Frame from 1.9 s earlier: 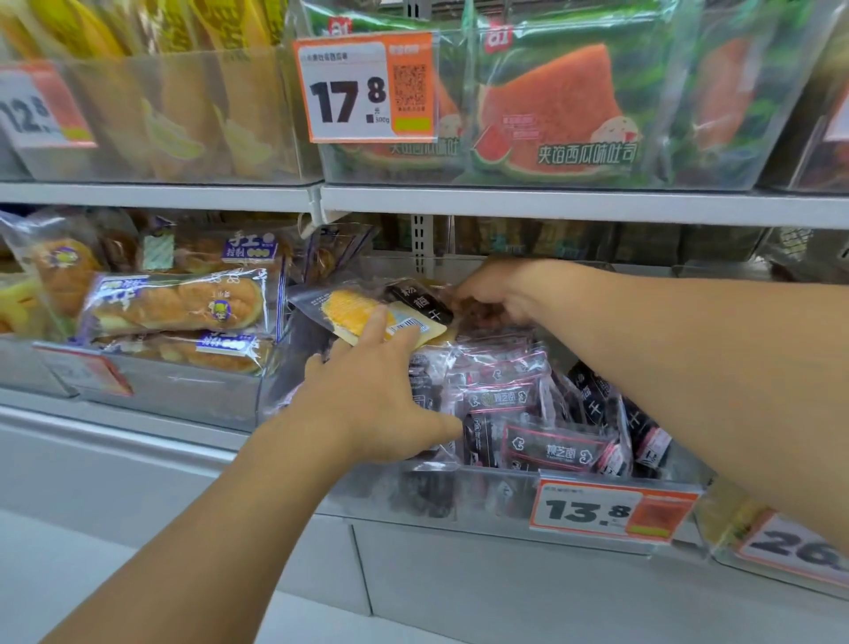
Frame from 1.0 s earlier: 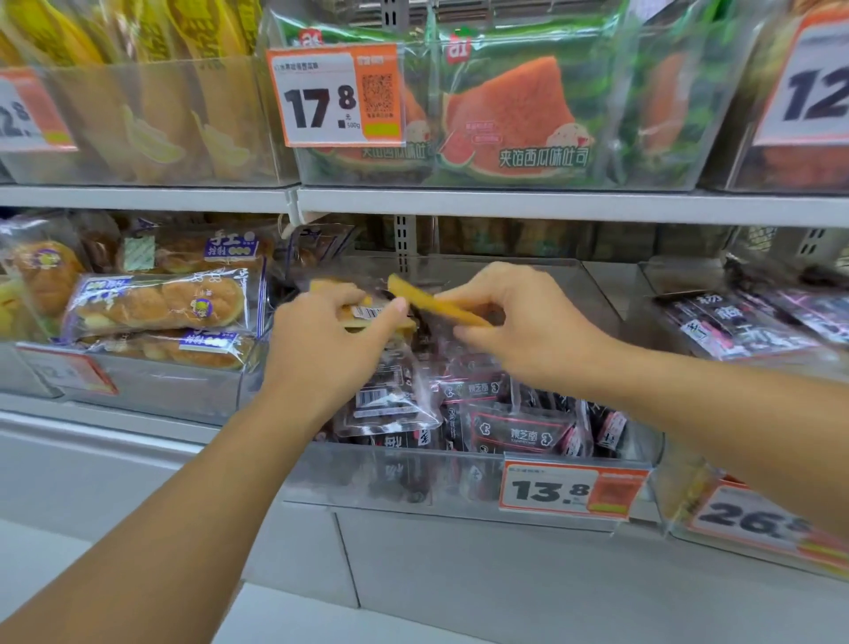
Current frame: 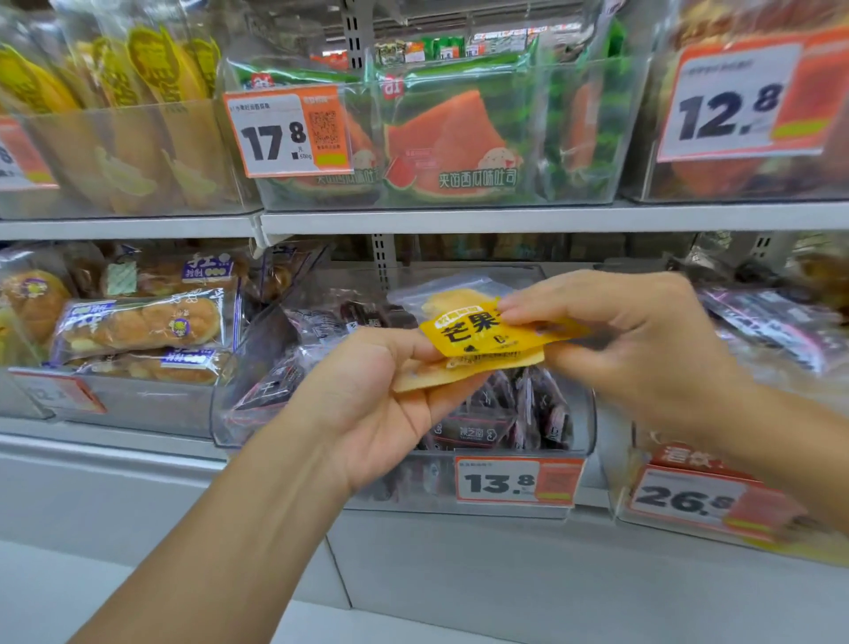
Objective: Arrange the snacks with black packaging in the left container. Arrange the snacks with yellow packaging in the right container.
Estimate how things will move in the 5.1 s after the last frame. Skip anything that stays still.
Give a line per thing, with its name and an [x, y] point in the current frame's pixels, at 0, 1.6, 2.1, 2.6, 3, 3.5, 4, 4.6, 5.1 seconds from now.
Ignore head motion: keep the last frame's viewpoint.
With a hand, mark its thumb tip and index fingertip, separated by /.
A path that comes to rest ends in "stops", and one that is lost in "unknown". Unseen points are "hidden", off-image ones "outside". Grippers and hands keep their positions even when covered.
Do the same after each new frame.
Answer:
yellow dried mango packet: [462, 370] [402, 338] [428, 374] [778, 395] hidden hidden hidden hidden hidden
yellow dried mango packet: [471, 320] [474, 303] [473, 333] outside outside outside outside outside outside
left hand: [461, 359]/[498, 330] [415, 379]/[422, 350] [458, 322]/[473, 326] [797, 306]/[835, 343] outside outside outside outside outside
right hand: [522, 345]/[510, 304] [506, 334]/[511, 333] [495, 362]/[479, 323] [836, 317]/[810, 350] outside outside outside outside outside

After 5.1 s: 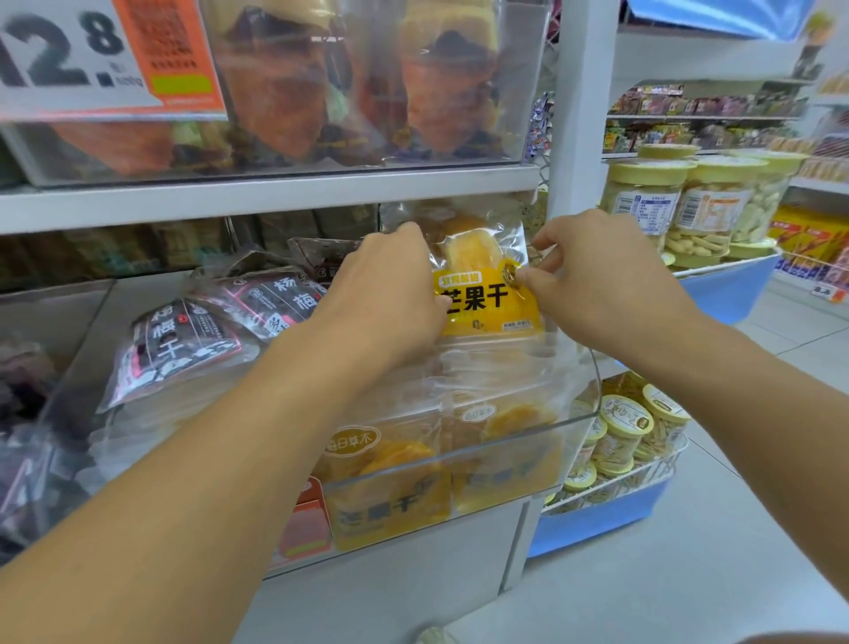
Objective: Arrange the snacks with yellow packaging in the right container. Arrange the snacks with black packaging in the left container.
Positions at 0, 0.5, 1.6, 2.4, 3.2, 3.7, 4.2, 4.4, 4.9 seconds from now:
yellow dried mango packet: [478, 279] [366, 292] hidden hidden hidden hidden hidden hidden hidden
left hand: [449, 296]/[414, 270] [15, 313]/[10, 321] outside outside outside outside outside outside outside
right hand: [515, 263]/[538, 261] [27, 375]/[71, 366] outside outside outside outside outside outside outside

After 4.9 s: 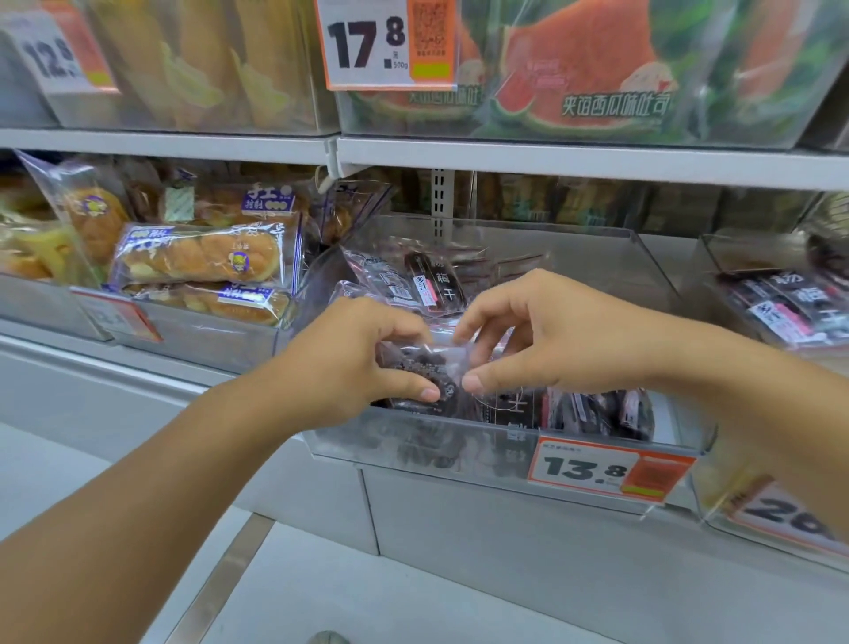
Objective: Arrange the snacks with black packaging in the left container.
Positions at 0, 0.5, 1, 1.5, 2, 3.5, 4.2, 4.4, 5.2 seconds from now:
black dried bayberry packet: [427, 372] [429, 369] [420, 376] [441, 367] [430, 394] hidden hidden hidden hidden
black dried bayberry packet: [511, 412] [511, 412] [511, 412] [511, 412] [511, 412] [511, 412] [573, 403] [533, 403] hidden
black dried bayberry packet: hidden hidden hidden hidden hidden [600, 288] [584, 287] [589, 289] [581, 294]
left hand: [442, 396]/[427, 371] [416, 410]/[426, 346] [420, 406]/[406, 365] [411, 408]/[435, 357] [414, 412]/[414, 380] [608, 351]/[553, 295] [552, 416]/[509, 388] [511, 414]/[471, 377] [575, 419]/[571, 318]
right hand: [462, 383]/[458, 358] [435, 388]/[502, 357] [422, 402]/[466, 371] [444, 392]/[501, 339] [425, 427]/[469, 386] [626, 239]/[611, 244] [619, 238]/[594, 249] [605, 239]/[596, 238] [612, 242]/[614, 257]

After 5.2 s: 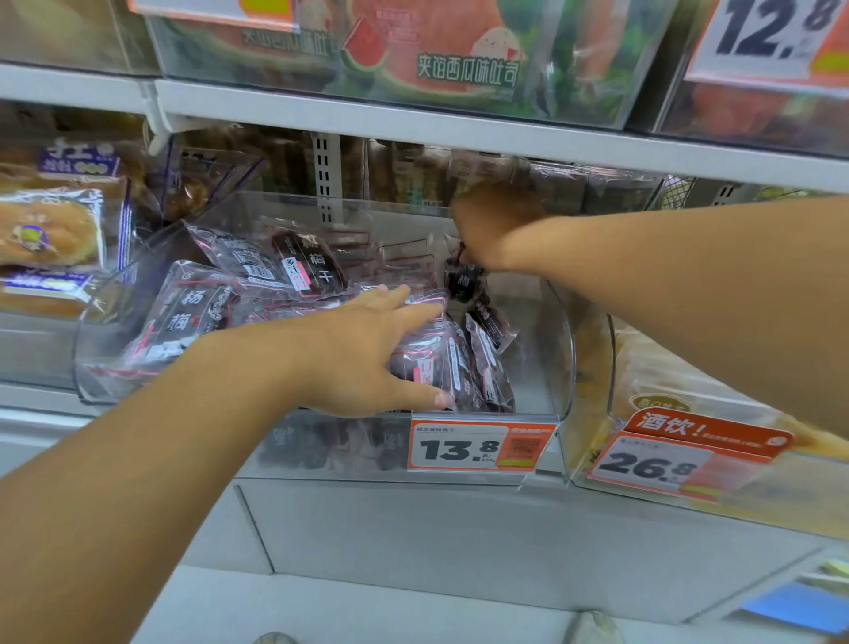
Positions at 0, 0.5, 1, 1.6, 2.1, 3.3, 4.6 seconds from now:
black dried bayberry packet: [463, 276] [458, 284] [457, 289] [463, 285] [465, 304] [462, 309] hidden
black dried bayberry packet: hidden hidden hidden hidden hidden [423, 353] [453, 257]
left hand: [449, 399]/[449, 298] [453, 398]/[453, 294] [452, 391]/[463, 304] [453, 388]/[465, 307] [452, 390]/[466, 311] [442, 378]/[460, 317] [450, 275]/[441, 237]
right hand: [488, 224]/[490, 239] [461, 263]/[482, 262] [463, 310]/[482, 304] [476, 264]/[475, 257] [467, 270]/[463, 254] [487, 329]/[487, 311] [482, 277]/[479, 259]

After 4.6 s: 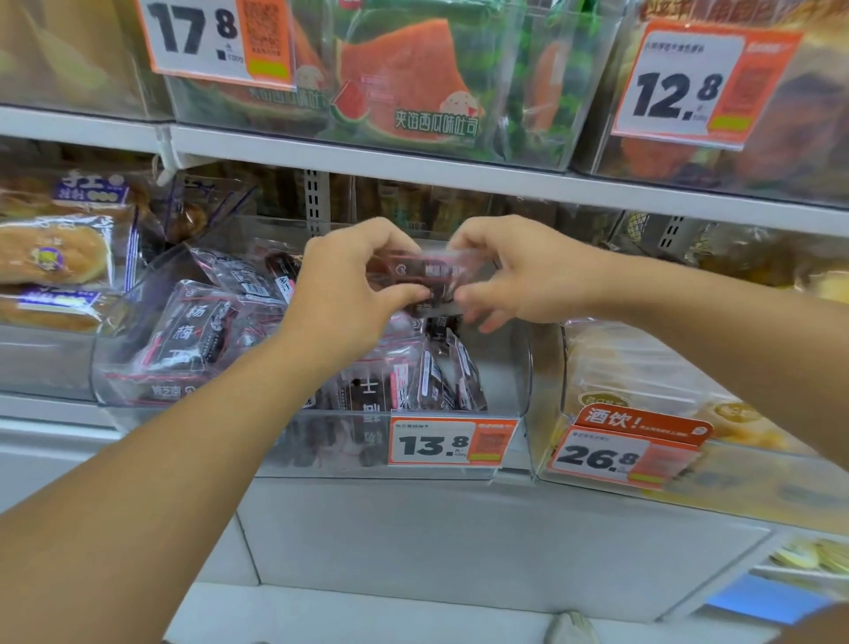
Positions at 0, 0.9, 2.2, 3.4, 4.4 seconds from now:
black dried bayberry packet: [427, 276] [439, 331] hidden hidden hidden
black dried bayberry packet: [464, 372] [464, 372] [472, 298] [450, 313] hidden
black dried bayberry packet: [432, 380] [432, 380] [422, 382] [461, 374] [444, 360]
left hand: [425, 292]/[416, 259] [409, 326]/[406, 322] [426, 388]/[406, 378] [439, 374]/[440, 364] [390, 399]/[386, 329]
right hand: [452, 293]/[450, 278] [441, 311]/[450, 296] [462, 260]/[460, 248] [439, 313]/[437, 276] [455, 368]/[459, 326]

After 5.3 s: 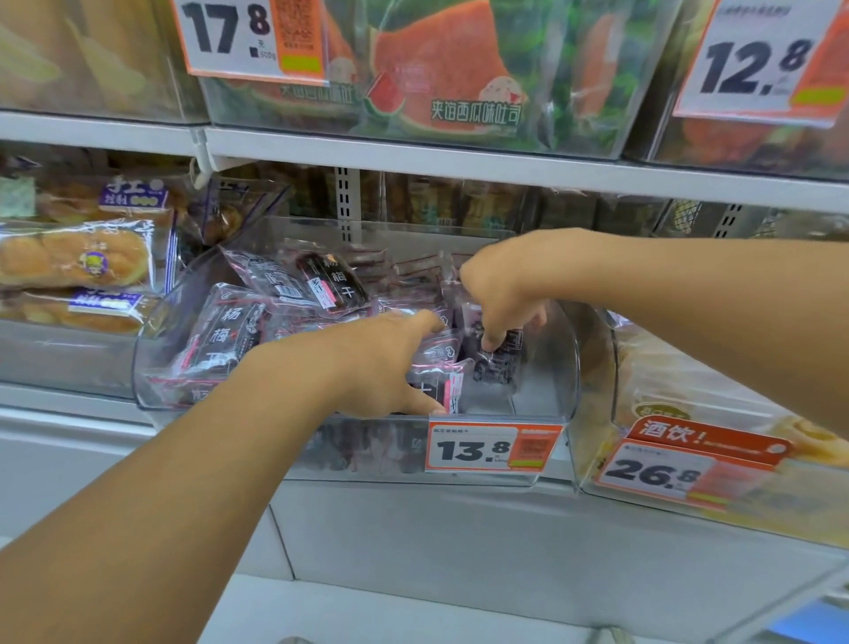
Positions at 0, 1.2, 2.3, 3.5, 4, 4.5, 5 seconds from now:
black dried bayberry packet: [494, 348] [472, 333] hidden hidden hidden hidden hidden
black dried bayberry packet: [329, 280] [322, 275] [481, 282] [497, 353] hidden hidden hidden
black dried bayberry packet: [269, 277] [248, 273] [361, 266] [468, 245] [501, 339] [485, 383] hidden
left hand: [446, 410]/[444, 319] [297, 277]/[229, 250] [355, 279]/[365, 226] [463, 287]/[450, 266] [470, 387]/[449, 315] [465, 382]/[446, 315] [287, 326]/[283, 304]
right hand: [483, 342]/[509, 318] [315, 290]/[338, 246] [449, 303]/[507, 281] [515, 357]/[468, 288] [503, 277]/[502, 289] [461, 371]/[463, 330] [307, 328]/[319, 284]

